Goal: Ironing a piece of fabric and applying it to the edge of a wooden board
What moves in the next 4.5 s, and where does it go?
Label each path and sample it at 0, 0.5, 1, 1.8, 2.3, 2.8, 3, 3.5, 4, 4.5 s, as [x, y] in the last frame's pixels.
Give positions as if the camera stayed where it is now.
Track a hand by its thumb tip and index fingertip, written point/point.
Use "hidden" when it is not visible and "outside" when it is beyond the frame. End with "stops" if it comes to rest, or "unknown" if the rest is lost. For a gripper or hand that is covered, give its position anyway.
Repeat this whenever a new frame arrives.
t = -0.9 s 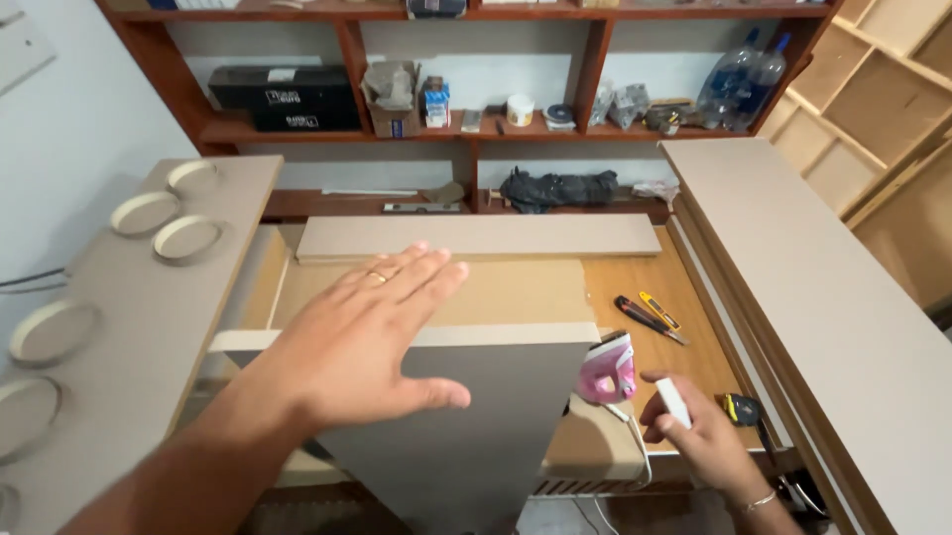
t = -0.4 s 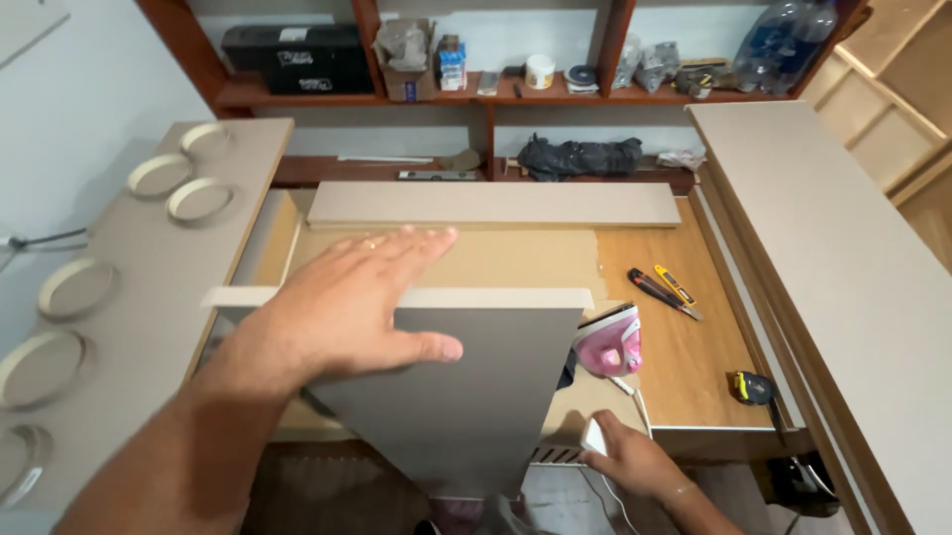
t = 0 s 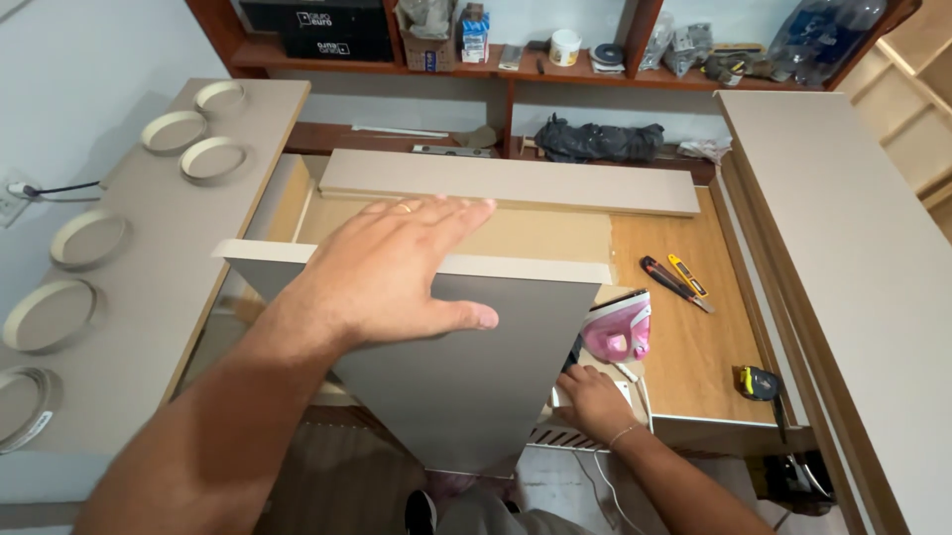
gray wooden board with beige edge strip: [446, 364] [447, 353] [385, 380] [333, 481] [330, 497] [335, 502] [352, 502] [378, 511] [371, 514] [395, 469]
small white rectangular block: [565, 395] [594, 402] stops
left hand: [494, 321]/[488, 202] [367, 280]/[345, 239] [356, 300]/[314, 246] [356, 393]/[351, 270] [331, 424]/[364, 285] [340, 422]/[369, 271] [337, 427]/[366, 275] [317, 436]/[334, 264] [315, 430]/[341, 264] [163, 377]/[205, 335]
right hand: [560, 412]/[557, 386] [611, 344]/[601, 337] [449, 365]/[497, 275] [393, 396]/[405, 300] [358, 415]/[381, 297] [376, 410]/[385, 297] [450, 406]/[465, 307] [502, 412]/[517, 316] [510, 415]/[520, 320] [582, 473]/[624, 402]

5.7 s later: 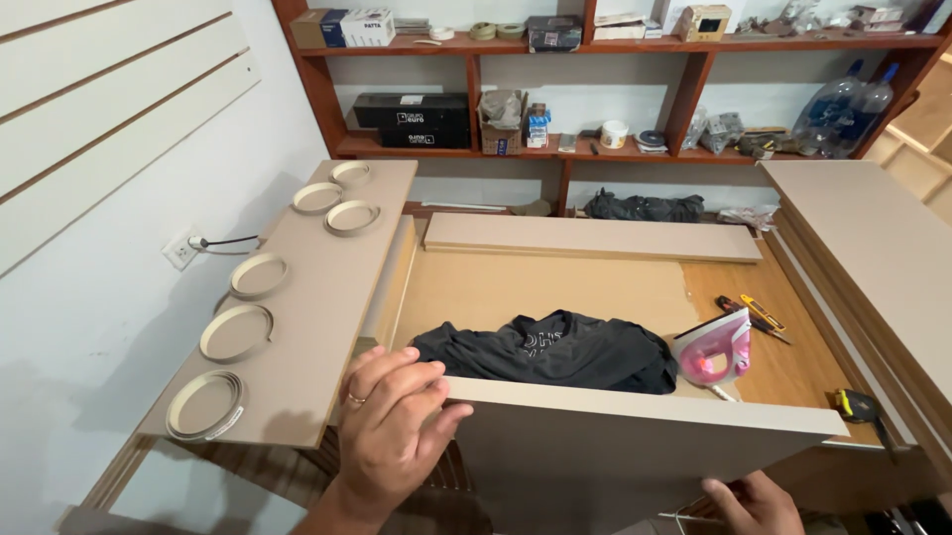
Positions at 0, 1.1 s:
left hand: [468, 407]/[445, 399] [457, 390]/[441, 392]

